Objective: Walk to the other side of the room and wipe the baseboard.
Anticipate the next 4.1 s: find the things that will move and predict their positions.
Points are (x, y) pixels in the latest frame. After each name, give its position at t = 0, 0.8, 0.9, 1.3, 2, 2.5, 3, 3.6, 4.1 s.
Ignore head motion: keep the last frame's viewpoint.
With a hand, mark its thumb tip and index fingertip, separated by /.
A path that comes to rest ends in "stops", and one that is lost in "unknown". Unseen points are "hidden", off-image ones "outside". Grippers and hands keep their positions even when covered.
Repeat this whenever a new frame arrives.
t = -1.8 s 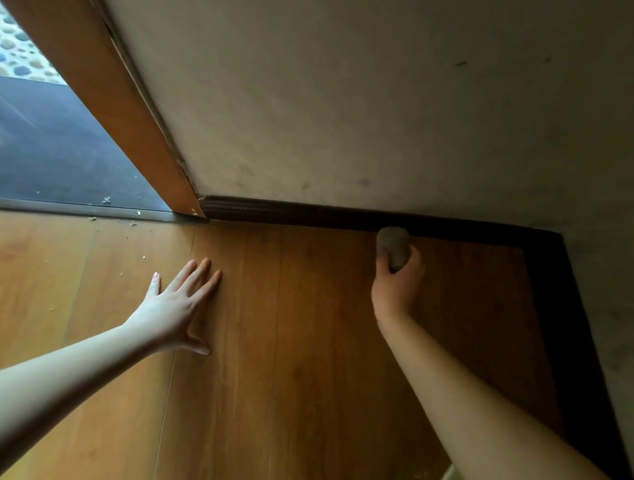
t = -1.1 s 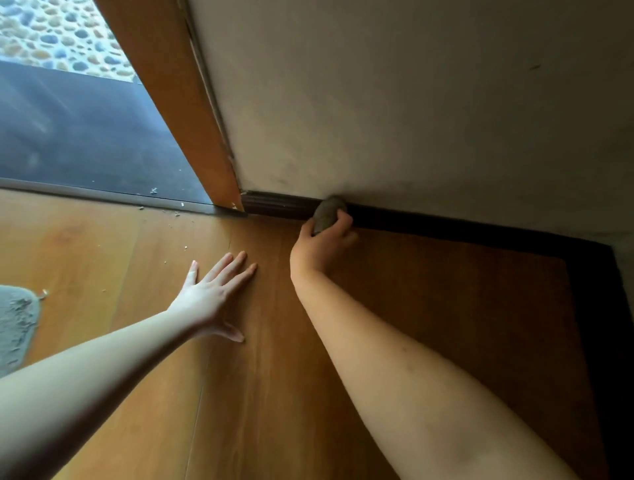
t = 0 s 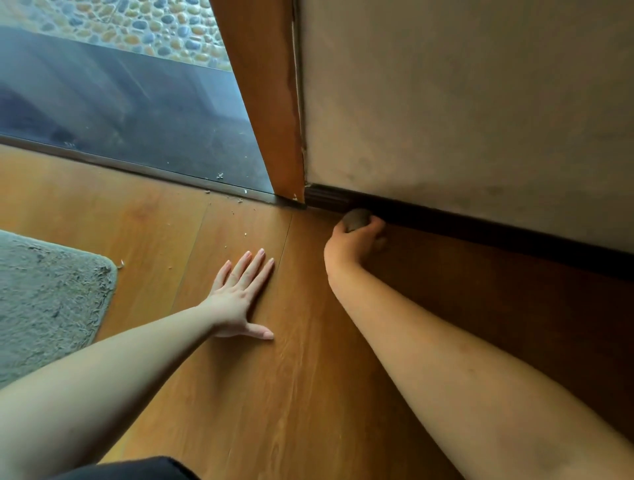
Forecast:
folded gray cloth: (357, 219) (378, 222) (410, 235) (353, 214) (378, 226) (316, 215) (433, 240) (496, 277) (488, 260)
left hand: (277, 336)/(270, 257) (277, 337)/(271, 258) (276, 337)/(270, 259) (275, 336)/(271, 259) (275, 337)/(271, 259) (275, 336)/(271, 259) (280, 333)/(268, 256) (370, 330)/(412, 272) (443, 360)/(449, 272)
right hand: (343, 223)/(370, 212) (376, 231)/(395, 212) (400, 246)/(426, 228) (343, 224)/(371, 208) (369, 234)/(392, 220) (315, 220)/(339, 207) (430, 246)/(452, 235) (489, 282)/(512, 276) (481, 264)/(503, 257)

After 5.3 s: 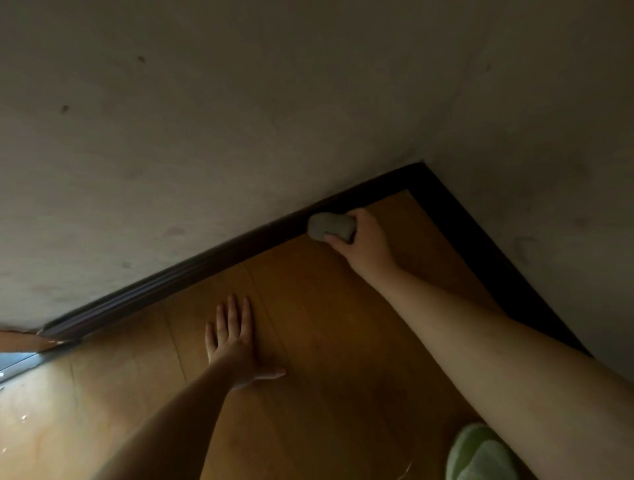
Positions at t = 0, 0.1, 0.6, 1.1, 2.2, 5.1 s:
folded gray cloth: (332, 227) (305, 233) (394, 179) (406, 182) (409, 288) (432, 224)
left hand: (288, 370)/(240, 297) (288, 371)/(239, 296) (289, 370)/(240, 296) (298, 379)/(277, 290) (329, 348)/(316, 264) (355, 341)/(346, 255)
right hand: (325, 234)/(342, 218) (299, 241)/(314, 222) (390, 186)/(406, 177) (402, 186)/(427, 174) (401, 290)/(425, 287) (431, 232)/(451, 244)

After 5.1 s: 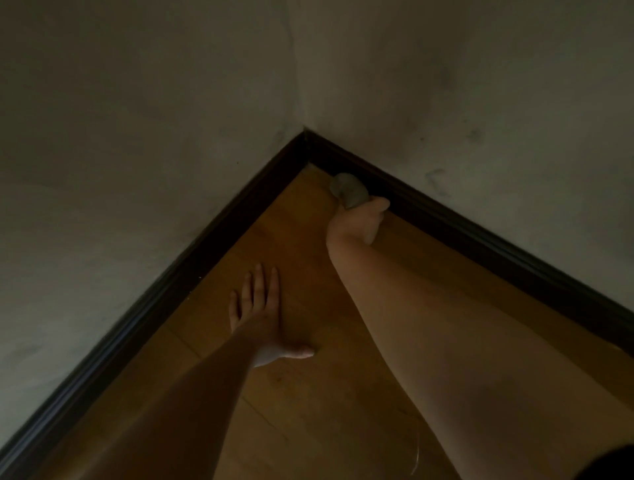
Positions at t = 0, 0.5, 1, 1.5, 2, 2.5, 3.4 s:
folded gray cloth: (349, 190) (446, 251) (536, 305) (416, 250) (318, 174) (332, 172) (347, 174)
left hand: (317, 353)/(272, 265) (314, 351)/(271, 265) (350, 362)/(330, 268) (372, 374)/(339, 276) (370, 368)/(346, 285) (370, 367)/(344, 280) (338, 345)/(312, 262)
right hand: (350, 199)/(376, 202) (447, 257)/(464, 259) (525, 309)/(556, 312) (405, 255)/(429, 238) (313, 181)/(328, 176) (329, 178)/(344, 178) (341, 179)/(364, 174)

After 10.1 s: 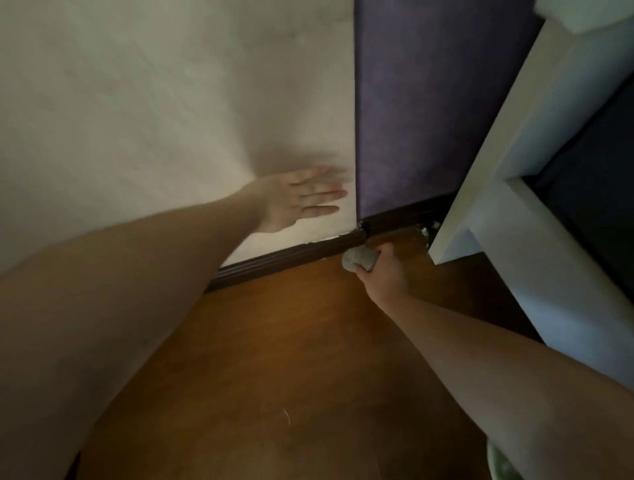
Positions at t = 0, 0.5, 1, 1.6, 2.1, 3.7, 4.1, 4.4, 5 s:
folded gray cloth: (360, 258) (331, 251) (403, 230) (397, 216) (390, 248) (383, 263) (361, 256) (332, 259) (270, 264)
left hand: (310, 211)/(336, 196) (317, 201)/(348, 182) (320, 204)/(351, 178) (319, 196)/(351, 176) (318, 194)/(348, 179) unknown
right hand: (354, 265)/(372, 252) (326, 254)/(344, 247) (398, 234)/(418, 229) (390, 223)/(406, 211) (384, 259)/(398, 241) (382, 275)/(389, 255) (349, 266)/(370, 253) unknown

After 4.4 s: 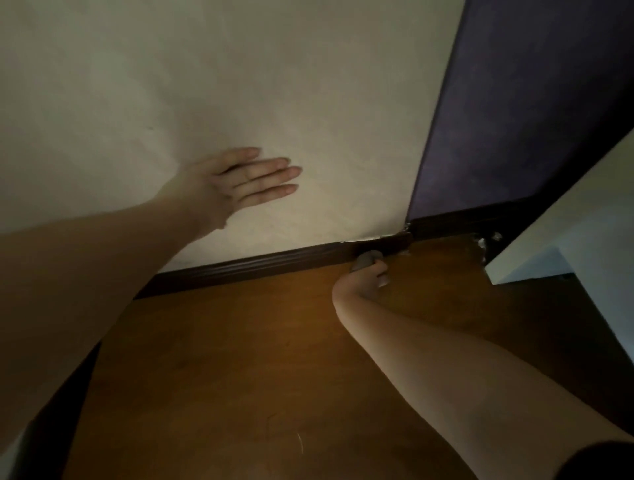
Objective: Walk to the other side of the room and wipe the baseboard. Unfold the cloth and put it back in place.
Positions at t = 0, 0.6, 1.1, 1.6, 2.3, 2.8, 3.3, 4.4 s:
folded gray cloth: (369, 263) (298, 261) (411, 253) (414, 263) outside outside hidden hidden
left hand: (234, 213)/(288, 173) (229, 219)/(286, 176) (234, 213)/(291, 179) (336, 255)/(346, 211) outside/(632, 281) outside unknown

